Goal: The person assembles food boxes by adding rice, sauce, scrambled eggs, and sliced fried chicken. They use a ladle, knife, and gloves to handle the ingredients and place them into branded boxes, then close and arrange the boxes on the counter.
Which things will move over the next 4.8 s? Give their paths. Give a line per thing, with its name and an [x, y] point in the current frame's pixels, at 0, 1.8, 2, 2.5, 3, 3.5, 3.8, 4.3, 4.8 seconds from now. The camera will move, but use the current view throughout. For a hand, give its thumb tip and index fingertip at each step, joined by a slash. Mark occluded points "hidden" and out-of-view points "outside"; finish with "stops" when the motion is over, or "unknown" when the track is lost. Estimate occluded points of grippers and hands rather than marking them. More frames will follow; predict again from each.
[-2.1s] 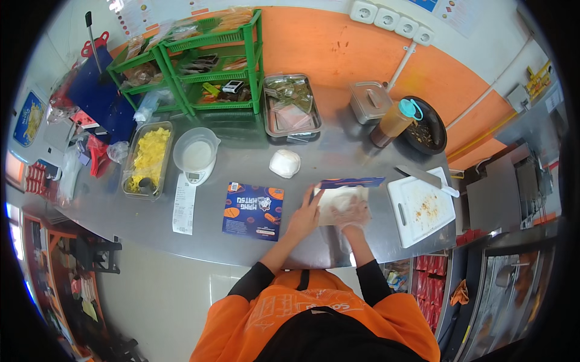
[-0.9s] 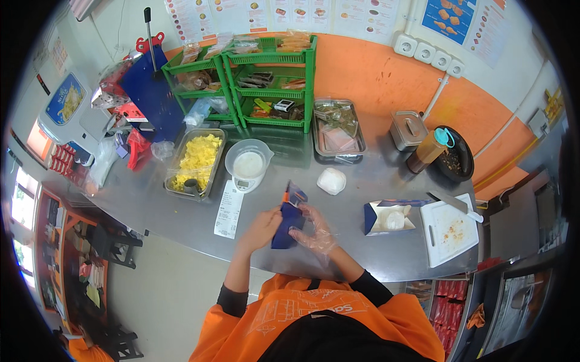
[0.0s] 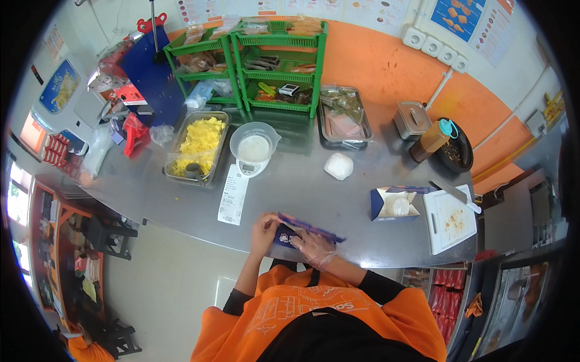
blue branded food box: [304, 234] [307, 220] [308, 223] [307, 216] [313, 200] [315, 198] [311, 198] [318, 168] [318, 188]
paper-wrapped rice portion: [339, 166] [339, 166] [334, 165] [353, 178] [306, 202] [303, 192] stops
small clear packet of green seasoning: hidden hidden hidden hidden hidden hidden [343, 103] [341, 148] [405, 212]
left hand: [277, 221]/[279, 219] [279, 229]/[286, 213] [280, 232]/[286, 217] [282, 228]/[286, 212] [289, 208]/[294, 190] [287, 198]/[294, 185] [283, 194]/[286, 188] [325, 193]/[324, 178] [310, 192]/[312, 190]
right hand: [301, 248]/[297, 241] [334, 182]/[346, 160] [327, 177]/[340, 152] [365, 168]/[352, 163] [300, 212]/[318, 190] [336, 103]/[340, 101] [336, 107]/[335, 103] [352, 148]/[351, 143] [398, 214]/[405, 204]

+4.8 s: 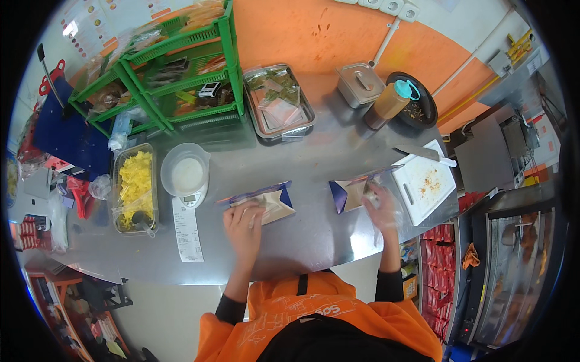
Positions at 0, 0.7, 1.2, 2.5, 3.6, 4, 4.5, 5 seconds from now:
clear packet of orange sauce: hidden hidden [195, 18] [294, 37] [426, 109] [420, 122] [406, 128] [411, 136]
clear packet of orange sauce: hidden hidden hidden hidden hidden [191, 16] [212, 15] [243, 72]
left hand: [257, 213]/[258, 211] [264, 196]/[254, 188] [253, 225]/[245, 209] [171, 46]/[171, 30] [181, 25]/[179, 21] [178, 13]/[174, 7] [203, 3]/[196, 1] [229, 50]/[222, 46]
right hand: [364, 200]/[370, 186] [354, 207]/[350, 196] [198, 26]/[203, 22] [324, 21]/[320, 22] [443, 122]/[431, 114] [448, 133]/[432, 115] [435, 136]/[419, 115] [439, 144]/[420, 116]

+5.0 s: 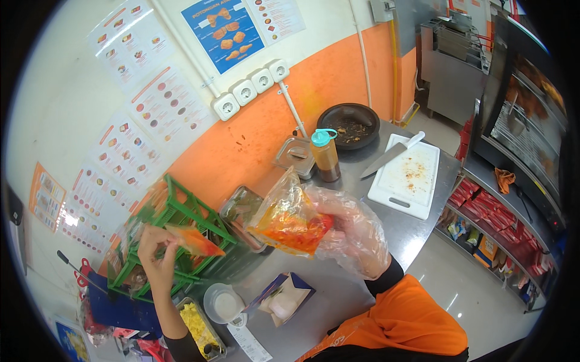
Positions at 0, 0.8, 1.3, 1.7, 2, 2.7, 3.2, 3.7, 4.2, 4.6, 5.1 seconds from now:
clear packet of orange sauce: [290, 219] [301, 221] [302, 225] [301, 236] [306, 251] [310, 266] [307, 283] [299, 294] [299, 294] [300, 292] [319, 286]
clear packet of orange sauce: [195, 241] [194, 309] [178, 273] [212, 290] [269, 308] [275, 294] stops
left hand: [177, 239]/[171, 241] [173, 309]/[162, 305] [150, 274]/[140, 272] [190, 296]/[185, 293] [259, 309]/[257, 308] [273, 301]/[269, 299] [299, 332]/[278, 307] [284, 321]/[283, 311] [283, 324]/[279, 314] [273, 337]/[274, 316] [288, 340]/[274, 318]
right hand: [315, 204]/[294, 193] [326, 205]/[313, 191] [325, 212]/[312, 198] [324, 220]/[305, 209] [334, 229]/[312, 221] [329, 247]/[307, 243] [331, 267]/[311, 259] [324, 275]/[306, 271] [323, 276]/[304, 273] [320, 271]/[301, 266] [347, 292]/[333, 274]

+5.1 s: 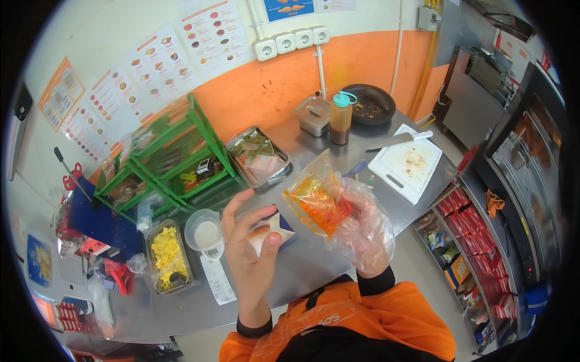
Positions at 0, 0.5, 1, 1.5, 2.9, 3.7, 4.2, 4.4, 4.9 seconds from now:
clear packet of orange sauce: [318, 199] [417, 206] [498, 272] [497, 267] [340, 190] stops
small black ladle: [176, 278] hidden hidden hidden [164, 279] [174, 267] [166, 274] [163, 279] [159, 283]
left hand: [284, 232]/[273, 212] [330, 228]/[317, 210] [467, 237]/[464, 227] [483, 209]/[482, 210] [159, 285]/[152, 278] [168, 284]/[163, 278] [171, 284]/[164, 277] [172, 284]/[165, 276] [182, 293]/[160, 278]
right hand: [345, 204]/[335, 188] [429, 203]/[422, 193] [497, 280]/[495, 280] [495, 271]/[498, 270] [183, 284]/[188, 278] [189, 278]/[191, 275] [186, 285]/[186, 279] [188, 287]/[187, 283] [183, 291]/[184, 288]

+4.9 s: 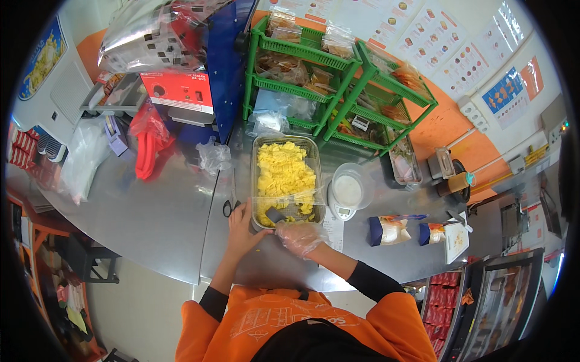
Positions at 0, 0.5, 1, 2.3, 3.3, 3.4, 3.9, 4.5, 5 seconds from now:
small black ladle: [275, 215] [265, 216] [269, 214] [392, 237] [388, 232] [387, 233] [380, 234] [352, 222] [277, 195]
left hand: [269, 232]/[249, 199] [268, 233]/[249, 200] [269, 232]/[250, 198] [370, 237]/[360, 219] [382, 239]/[379, 230] [379, 234]/[377, 221] [365, 238]/[367, 225] [253, 220]/[244, 205] [251, 219]/[246, 201]
right hand: [284, 235]/[285, 231] [280, 232]/[279, 227] [285, 215]/[283, 212] [397, 251]/[393, 250] [383, 255]/[387, 242] [383, 257]/[387, 245] [380, 257]/[384, 245] [360, 245]/[359, 236] [278, 222]/[279, 217]

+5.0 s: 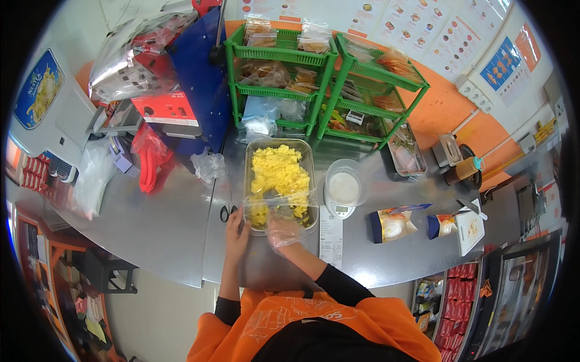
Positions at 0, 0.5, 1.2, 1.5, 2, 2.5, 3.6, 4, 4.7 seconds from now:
small black ladle: [271, 198] [266, 221] [276, 215] [294, 214] [430, 256] [448, 231] [341, 229] [299, 212] [299, 212]
left hand: [247, 223]/[242, 206] [267, 237]/[246, 207] [270, 236]/[244, 210] [263, 238]/[239, 209] [393, 261]/[398, 241] [428, 232]/[420, 218] [372, 301]/[372, 293] [347, 294]/[344, 286] [426, 232]/[418, 218]
right hand: [273, 224]/[275, 219] [284, 236]/[285, 233] [296, 214]/[294, 221] [318, 220]/[310, 225] [430, 274]/[425, 275] [442, 246]/[439, 245] [349, 239]/[338, 241] [338, 246]/[329, 236] [439, 221]/[438, 219]

